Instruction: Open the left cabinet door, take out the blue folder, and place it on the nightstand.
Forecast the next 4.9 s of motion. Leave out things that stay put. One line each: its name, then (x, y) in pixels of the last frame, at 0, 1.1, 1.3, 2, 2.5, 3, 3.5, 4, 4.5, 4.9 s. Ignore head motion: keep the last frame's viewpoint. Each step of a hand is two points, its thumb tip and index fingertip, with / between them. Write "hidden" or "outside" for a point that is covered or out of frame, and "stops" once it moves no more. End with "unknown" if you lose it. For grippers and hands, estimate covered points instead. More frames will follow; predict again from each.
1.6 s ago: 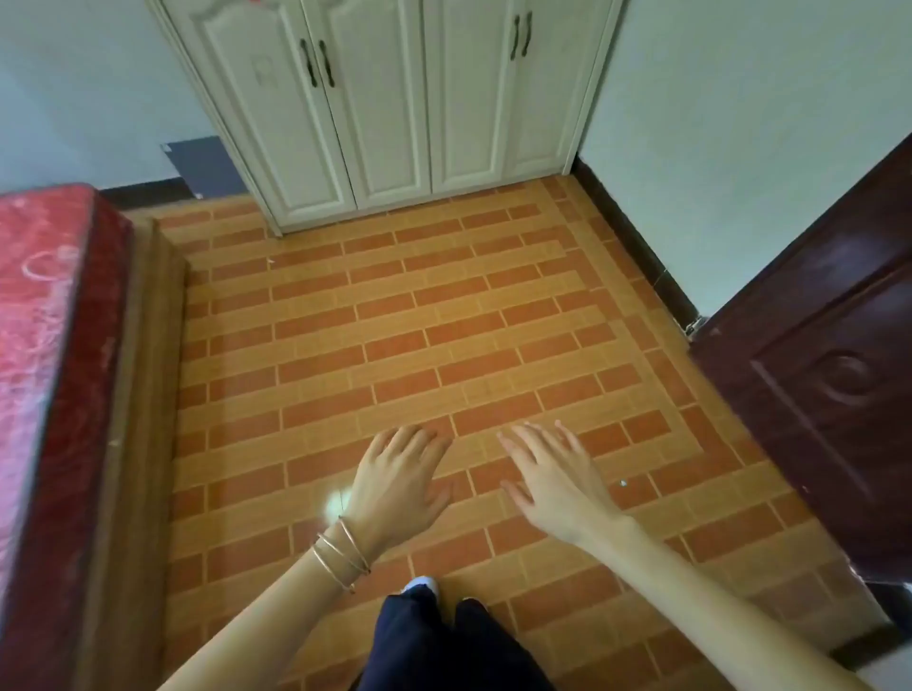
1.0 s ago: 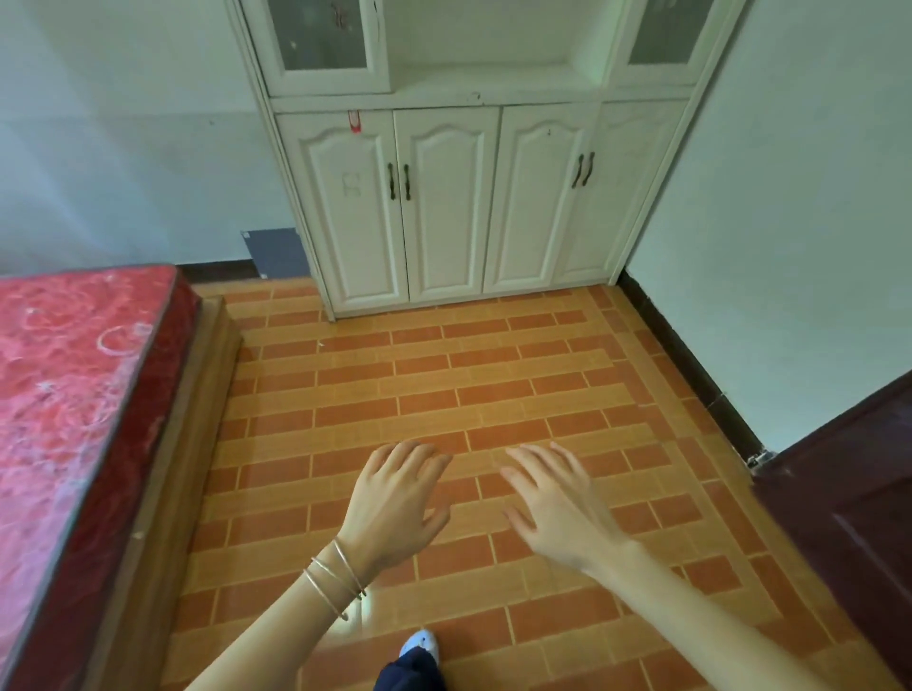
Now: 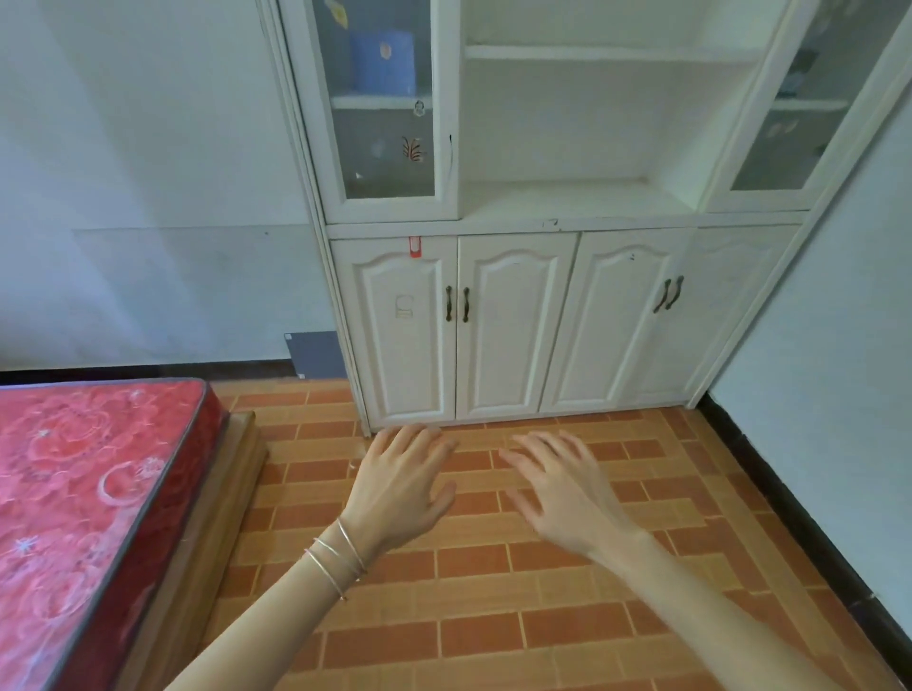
white-framed glass cabinet door: (375, 71) (375, 71) (375, 71) (375, 71) outside outside outside outside outside outside
left hand: (454, 486)/(451, 449) (430, 236)/(434, 222) (438, 224)/(441, 211) (468, 96)/(469, 83) (459, 93)/(458, 89) (464, 95)/(460, 96) (448, 108)/(443, 109) (403, 121)/(401, 117) (291, 146)/(278, 131) (272, 151)/(268, 133)
right hand: (507, 491)/(503, 458) (463, 232)/(466, 221) (471, 223)/(471, 213) (503, 73)/(503, 54) (497, 74)/(501, 44) (499, 84)/(501, 43) (495, 94)/(492, 64) (465, 111)/(455, 90) (396, 127)/(382, 99) (376, 138)/(361, 108)

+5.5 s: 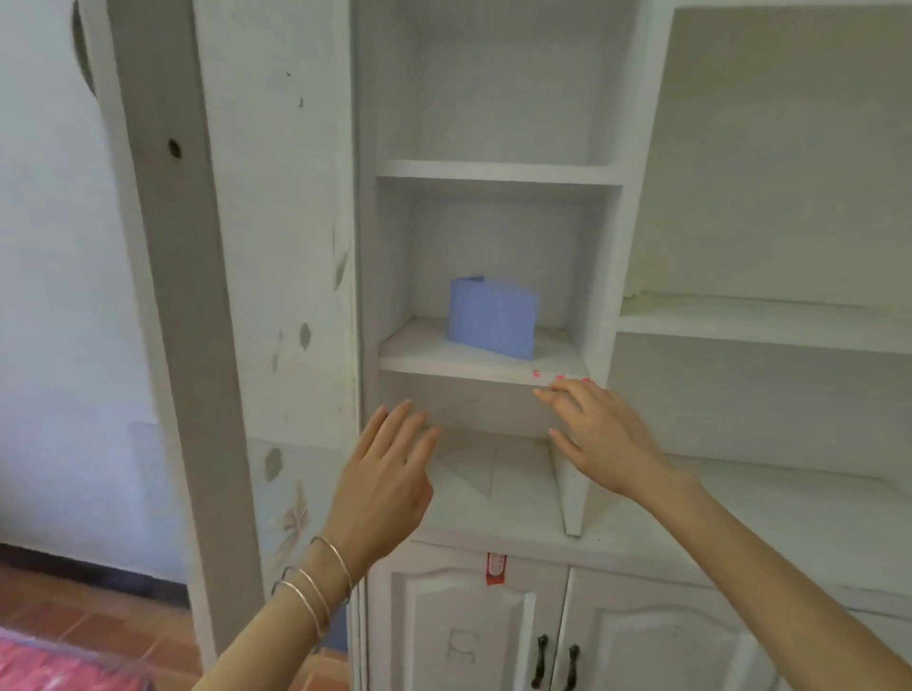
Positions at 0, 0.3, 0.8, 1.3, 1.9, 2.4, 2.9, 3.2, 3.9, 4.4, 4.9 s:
blue L-shaped folder: (492, 316) (492, 316) (492, 316) (487, 318) (516, 298) (531, 431) outside hidden hidden hidden hidden
left hand: (411, 473)/(427, 431) (452, 413)/(460, 379) (442, 399)/(453, 366) (447, 390)/(457, 359) (476, 372)/(473, 337) (499, 487)/(463, 450) outside unknown
right hand: (557, 433)/(545, 396) (564, 374)/(555, 348) (527, 338)/(515, 322) (516, 320)/(509, 328) (551, 271)/(543, 285) (578, 332)/(567, 326) (417, 613)/(396, 593) unknown

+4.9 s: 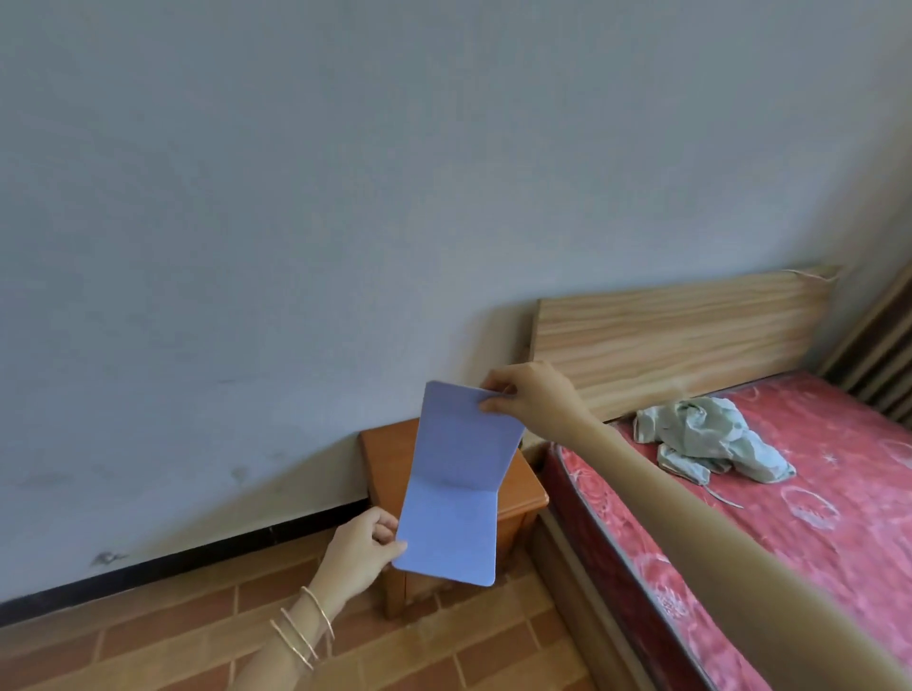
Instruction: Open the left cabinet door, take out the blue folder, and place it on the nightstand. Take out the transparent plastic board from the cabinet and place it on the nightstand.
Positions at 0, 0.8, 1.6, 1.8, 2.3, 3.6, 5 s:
blue L-shaped folder: (456, 482) (381, 401) (378, 416) (383, 432) (378, 411) (414, 337) hidden
left hand: (400, 546)/(397, 538) (373, 470)/(372, 455) (373, 479)/(373, 463) (375, 515)/(376, 490) (373, 462)/(373, 445) (499, 347)/(507, 341) unknown
right hand: (482, 400)/(483, 398) (394, 380)/(392, 382) (401, 408)/(399, 394) (412, 476)/(405, 464) (399, 453)/(396, 440) (531, 360)/(540, 347) unknown

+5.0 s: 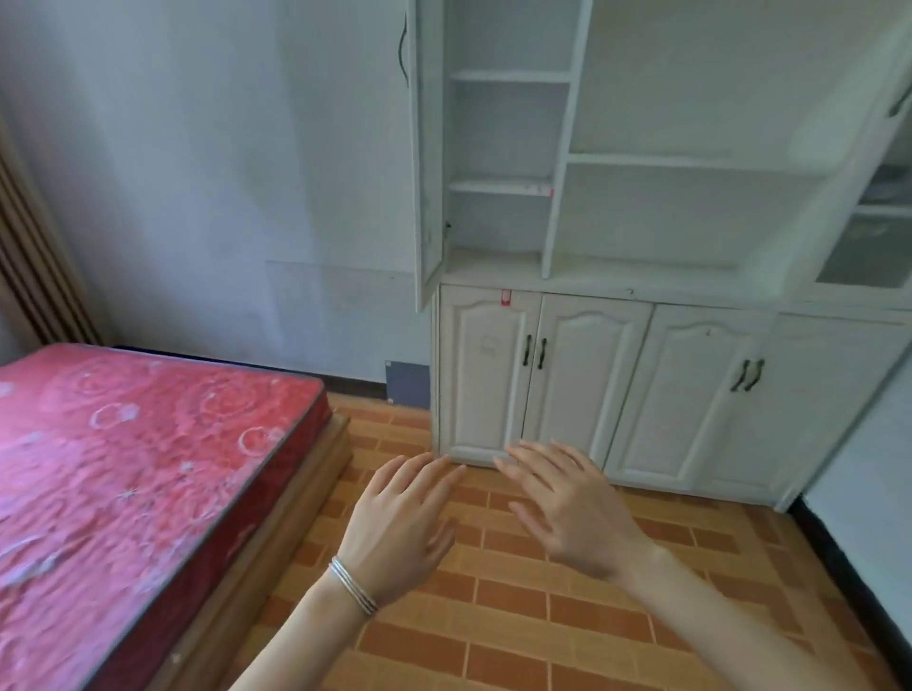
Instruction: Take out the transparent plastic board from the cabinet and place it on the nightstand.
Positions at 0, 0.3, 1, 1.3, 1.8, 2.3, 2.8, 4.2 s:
left hand: (454, 522)/(459, 477) (534, 407)/(524, 380) (510, 294)/(510, 281) (503, 294)/(504, 284) (518, 263)/(515, 259) (508, 255)/(505, 253) (485, 251)/(483, 250) (502, 284)/(502, 257)
right hand: (510, 503)/(498, 462) (580, 394)/(566, 365) (545, 292)/(539, 276) (532, 290)/(527, 278) (541, 261)/(535, 255) (535, 251)/(528, 247) (509, 248)/(505, 237) (523, 234)/(521, 228)

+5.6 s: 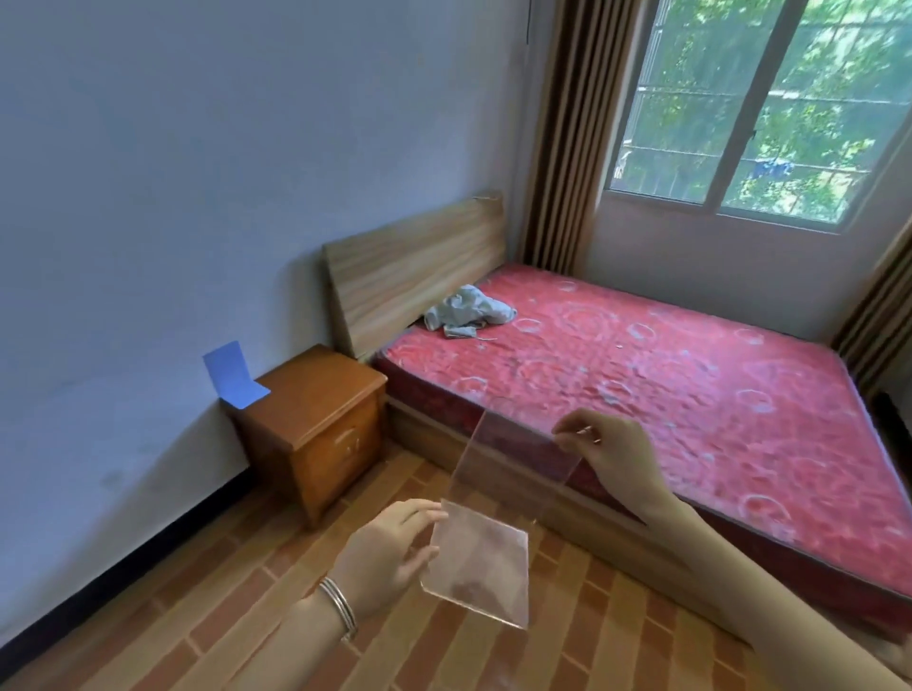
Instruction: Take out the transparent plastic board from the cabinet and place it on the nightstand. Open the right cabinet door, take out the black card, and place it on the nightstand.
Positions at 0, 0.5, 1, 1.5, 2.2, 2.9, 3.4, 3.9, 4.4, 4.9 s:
transparent L-shaped plastic board: (494, 513) (351, 433) (293, 355) (248, 328) (241, 371) (242, 385) (235, 384) (234, 381) (218, 322) hidden
left hand: (440, 546)/(448, 519) (311, 497)/(316, 504) (257, 426)/(269, 413) (225, 384)/(236, 365) (252, 418)/(248, 404) (253, 418)/(243, 409) (251, 417)/(240, 410) (240, 403)/(232, 396) (245, 325)/(242, 323) (302, 255)/(310, 250)
right hand: (556, 442)/(555, 438) (392, 376)/(386, 372) (314, 312)/(310, 312) (258, 304)/(252, 303) (243, 350)/(237, 352) (271, 397)/(264, 393) (271, 397)/(263, 393) (270, 396)/(262, 394) (273, 316)/(265, 309) (329, 257)/(333, 252)

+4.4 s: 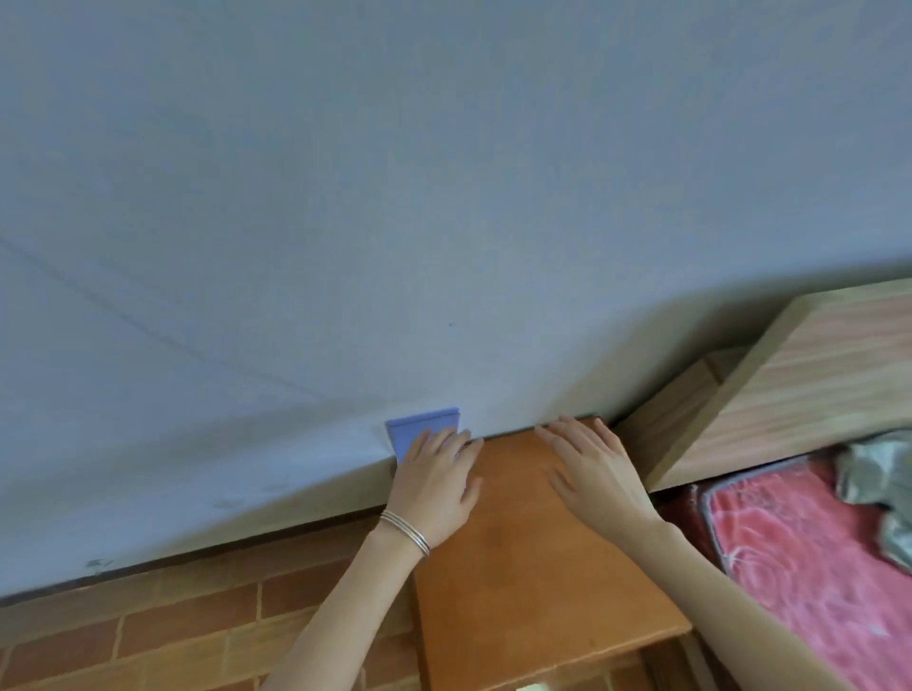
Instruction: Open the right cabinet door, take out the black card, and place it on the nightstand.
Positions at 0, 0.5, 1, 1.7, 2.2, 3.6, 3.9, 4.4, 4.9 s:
left hand: (474, 482)/(474, 454) (878, 672)/(910, 591) unknown
right hand: (550, 476)/(543, 437) outside unknown

